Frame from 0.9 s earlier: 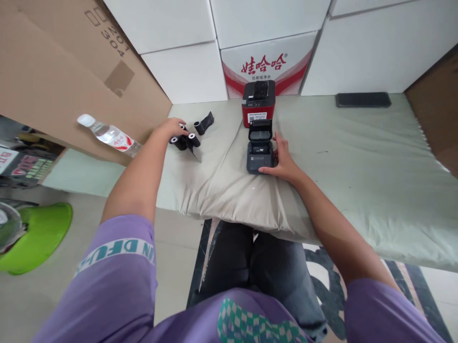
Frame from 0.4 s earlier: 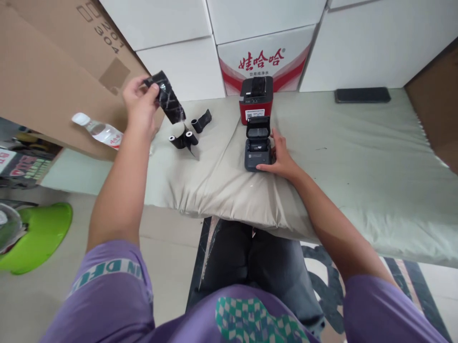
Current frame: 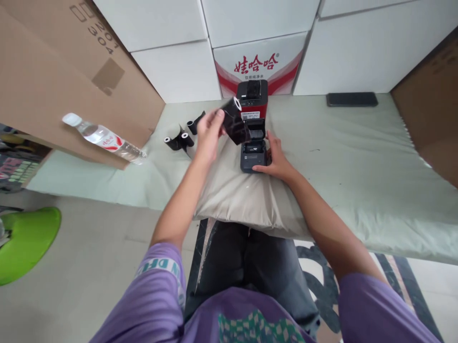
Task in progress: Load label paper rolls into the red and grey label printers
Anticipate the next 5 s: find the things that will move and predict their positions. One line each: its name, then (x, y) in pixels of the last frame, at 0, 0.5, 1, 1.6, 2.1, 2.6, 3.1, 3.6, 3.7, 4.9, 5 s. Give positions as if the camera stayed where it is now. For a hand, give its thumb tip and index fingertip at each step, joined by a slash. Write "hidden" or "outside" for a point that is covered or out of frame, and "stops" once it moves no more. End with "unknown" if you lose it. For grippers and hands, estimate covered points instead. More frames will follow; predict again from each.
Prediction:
black label paper roll: (230, 111) (252, 149) (257, 140) (251, 139) (254, 149) (253, 150) (255, 150) (256, 149) (257, 149) hidden hidden
left hand: (219, 107)/(223, 113) (249, 136)/(246, 142) (252, 142)/(254, 136) (242, 129)/(246, 127) (254, 143)/(254, 137) (258, 143)/(257, 141) (251, 148)/(256, 145) (250, 147)/(255, 147) (250, 147)/(255, 147) (232, 136)/(238, 143) (237, 136)/(241, 137)
right hand: (252, 169)/(266, 129) (263, 154)/(257, 137) (263, 148)/(261, 145) (262, 149)/(267, 152) (256, 160)/(258, 164) (255, 160)/(258, 164) (256, 159)/(259, 163) (259, 158)/(262, 163) (262, 156)/(264, 162) (255, 133)/(257, 136) (251, 137)/(255, 138)

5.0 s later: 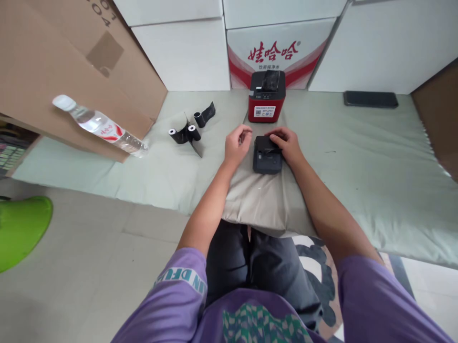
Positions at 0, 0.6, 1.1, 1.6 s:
left hand: (250, 132)/(253, 134) (264, 144)/(269, 134) (255, 148)/(264, 131) (250, 147)/(256, 138)

